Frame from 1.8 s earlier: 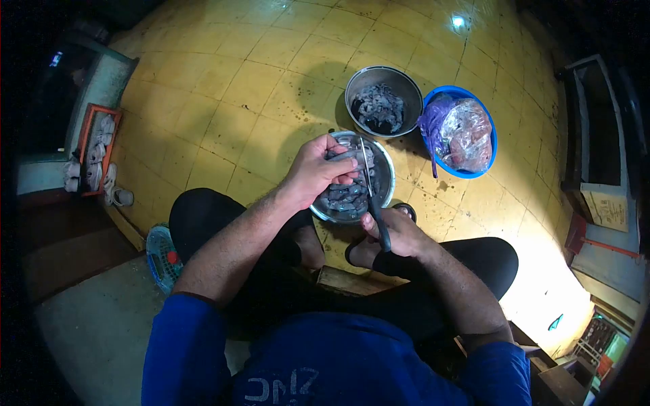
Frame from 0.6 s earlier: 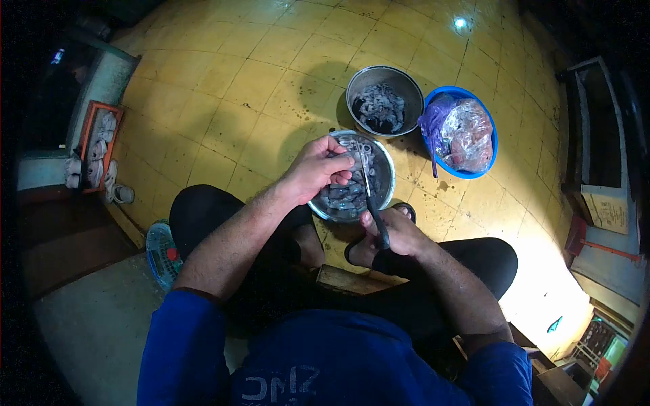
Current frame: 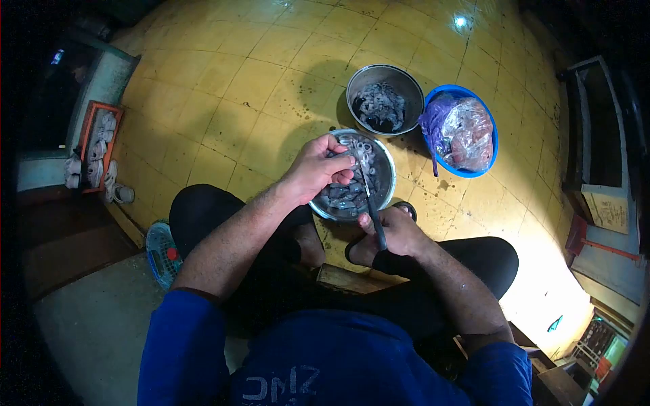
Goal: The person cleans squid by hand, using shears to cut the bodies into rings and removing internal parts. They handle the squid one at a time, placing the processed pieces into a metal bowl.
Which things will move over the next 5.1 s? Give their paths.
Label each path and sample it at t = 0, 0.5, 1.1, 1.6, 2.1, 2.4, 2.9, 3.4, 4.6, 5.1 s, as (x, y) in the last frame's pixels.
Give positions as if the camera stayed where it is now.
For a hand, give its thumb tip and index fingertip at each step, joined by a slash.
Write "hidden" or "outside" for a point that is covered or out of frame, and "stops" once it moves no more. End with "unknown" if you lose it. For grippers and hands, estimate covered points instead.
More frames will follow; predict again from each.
handful of raw squid: (351, 158) (353, 173) (352, 160) (356, 173) (358, 182) (347, 158) (356, 160) (358, 169) (356, 162) (360, 173)
left hand: (351, 156)/(343, 149) (355, 167)/(349, 164) (353, 158)/(346, 151) (354, 164)/(348, 160) (355, 174)/(352, 171) (351, 157)/(349, 151) (352, 158)/(346, 153) (354, 165)/(348, 159) (352, 157)/(349, 153) (358, 168)/(352, 164)

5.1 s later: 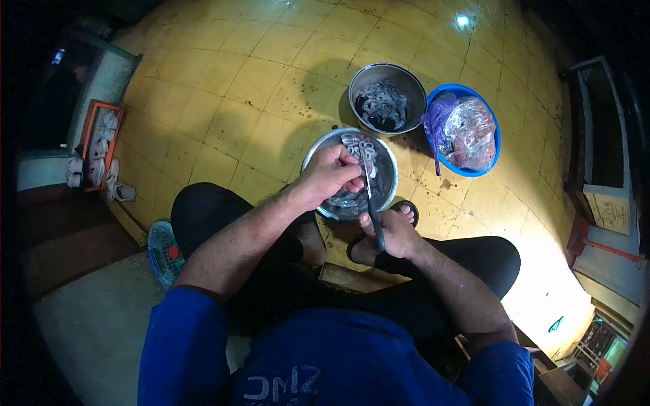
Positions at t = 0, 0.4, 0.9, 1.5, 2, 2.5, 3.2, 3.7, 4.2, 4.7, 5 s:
black-handled shears: (370, 199) (374, 193) (404, 183) (406, 183) (404, 186) (377, 198) (375, 194) (375, 196) (372, 198) (372, 201) (375, 195)
handful of raw squid: hidden hidden hidden (365, 192) (341, 151) (356, 164) (354, 158) (355, 165) (354, 159) (357, 168) (361, 174)
left hand: (361, 167)/(355, 163) (362, 175)/(359, 172) (334, 172)/(339, 164) (366, 185)/(367, 181) (338, 156)/(344, 146) (353, 160)/(350, 149) (353, 152)/(349, 146) (355, 160)/(350, 153) (349, 149)/(342, 143) (355, 160)/(347, 152) (357, 167)/(353, 161)
right hand: (359, 215)/(378, 236) (363, 210)/(382, 231) (393, 202)/(422, 213) (404, 203)/(426, 214) (391, 202)/(415, 212) (370, 214)/(376, 232) (364, 213)/(383, 232) (366, 213)/(387, 237) (366, 216)/(378, 233) (361, 219)/(383, 236) (365, 215)/(387, 236)

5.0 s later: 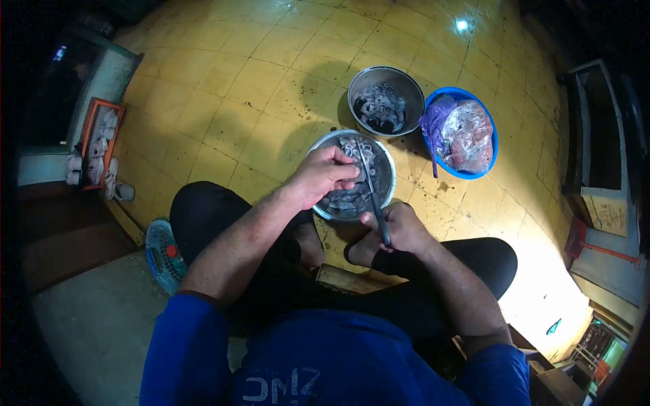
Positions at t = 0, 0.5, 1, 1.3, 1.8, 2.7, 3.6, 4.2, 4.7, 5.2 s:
handful of raw squid: (359, 175) (351, 160) (349, 157) (353, 173) (351, 157) (354, 171) (354, 163) (355, 172) (362, 176) (354, 162)
left hand: (356, 168)/(351, 162) (353, 159)/(348, 150) (351, 158)/(345, 150) (353, 171)/(349, 163) (352, 155)/(355, 146) (354, 168)/(350, 164) (354, 159)/(348, 154) (354, 171)/(350, 164) (358, 173)/(355, 169) (354, 161)/(350, 155)

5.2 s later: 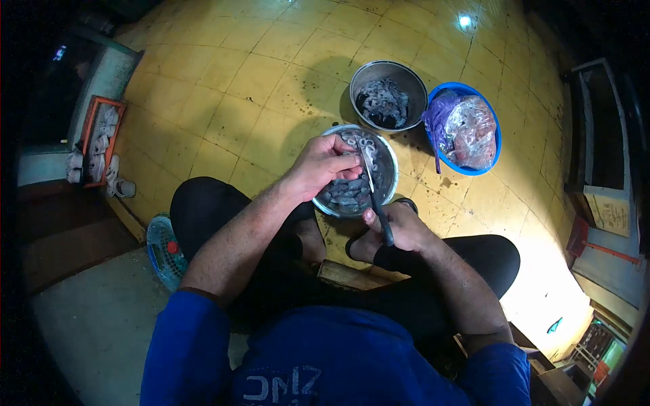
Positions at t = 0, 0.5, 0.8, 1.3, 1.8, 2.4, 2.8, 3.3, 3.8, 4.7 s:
black-handled shears: (373, 194) (372, 197) (371, 198) (384, 186) (372, 194) (371, 196) (372, 198) (391, 186) (394, 189) (387, 190)
handful of raw squid: (355, 157) (359, 168) (356, 174) (353, 158) (356, 157) (359, 169) (361, 175) hidden hidden hidden
handful of raw squid: hidden hidden hidden hidden hidden hidden hidden hidden (323, 170) (343, 148)
left hand: (356, 156)/(352, 149) (359, 169)/(352, 163) (356, 176)/(351, 170) (355, 156)/(356, 148) (359, 159)/(350, 155) (360, 175)/(350, 169) (360, 176)/(351, 173) (341, 178)/(344, 173) (327, 184)/(328, 180) (346, 156)/(344, 149)
right hand: (364, 212)/(380, 231) (361, 215)/(386, 231) (363, 219)/(388, 234) (374, 201)/(392, 229) (365, 210)/(380, 229) (362, 214)/(383, 231) (364, 218)/(388, 236) (392, 207)/(406, 213) (388, 209)/(413, 211) (375, 211)/(390, 217)

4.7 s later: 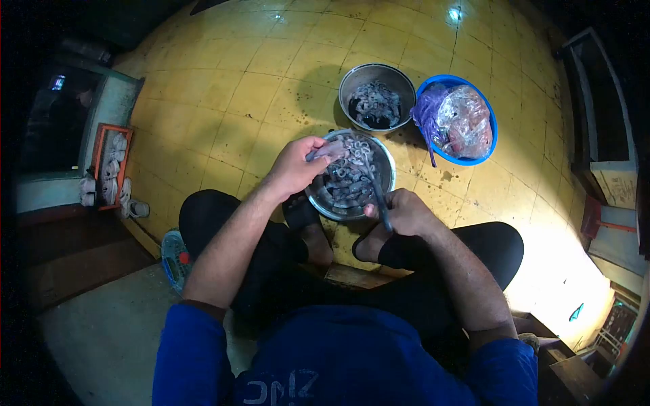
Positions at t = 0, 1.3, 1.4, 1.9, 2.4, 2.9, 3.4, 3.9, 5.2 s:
black-handled shears: (377, 187) (366, 186) (371, 185) (365, 191) (363, 194) (371, 185) (365, 190) stops
handful of raw squid: (328, 151) (339, 163) (335, 154) (338, 158) (338, 166) (339, 157) (341, 155) (344, 169) (337, 156)
left hand: (331, 158)/(330, 152) (343, 162)/(345, 164) (338, 154)/(340, 155) (343, 160)/(344, 162) (344, 168)/(345, 171) (341, 157)/(346, 156) (341, 154)/(336, 148) (345, 166)/(339, 160) (339, 152)/(333, 147)
right hand: (365, 208)/(385, 213) (356, 206)/(382, 229) (360, 204)/(384, 221) (354, 211)/(381, 223) (354, 214)/(383, 226) (360, 202)/(385, 218) (355, 206)/(376, 224) (356, 210)/(382, 225) (354, 210)/(381, 230)

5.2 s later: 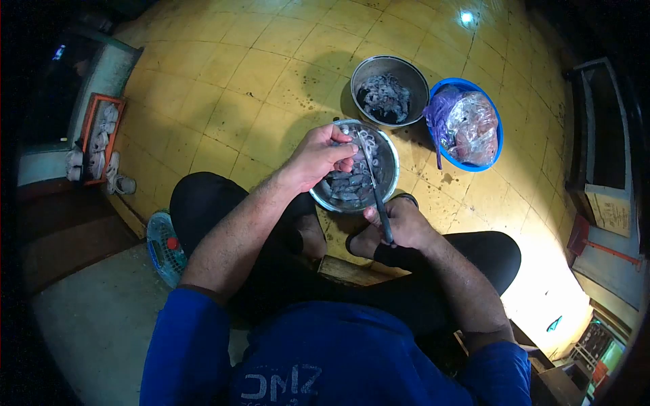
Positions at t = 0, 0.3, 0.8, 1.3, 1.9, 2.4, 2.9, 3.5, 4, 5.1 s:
black-handled shears: (375, 189) (375, 190) (381, 183) (375, 189) (374, 192) (377, 185) (373, 189) (371, 194) (375, 187) (411, 174)
handful of raw squid: (351, 149) (357, 163) (357, 166) (353, 151) (360, 162) (362, 170) (353, 149) (357, 160) (363, 172) hidden
left hand: (354, 145)/(349, 139) (360, 160)/(355, 153) (360, 163)/(358, 158) (356, 149)/(351, 141) (357, 160)/(352, 155) (360, 164)/(359, 160) (356, 145)/(351, 140) (356, 159)/(351, 155) (362, 164)/(360, 160) (360, 182)/(362, 174)
right hand: (365, 208)/(388, 230) (364, 209)/(387, 229) (371, 198)/(388, 225) (366, 206)/(384, 226) (364, 210)/(386, 232) (367, 201)/(389, 229) (364, 207)/(381, 224) (360, 211)/(383, 233) (365, 204)/(387, 231) (406, 198)/(430, 207)

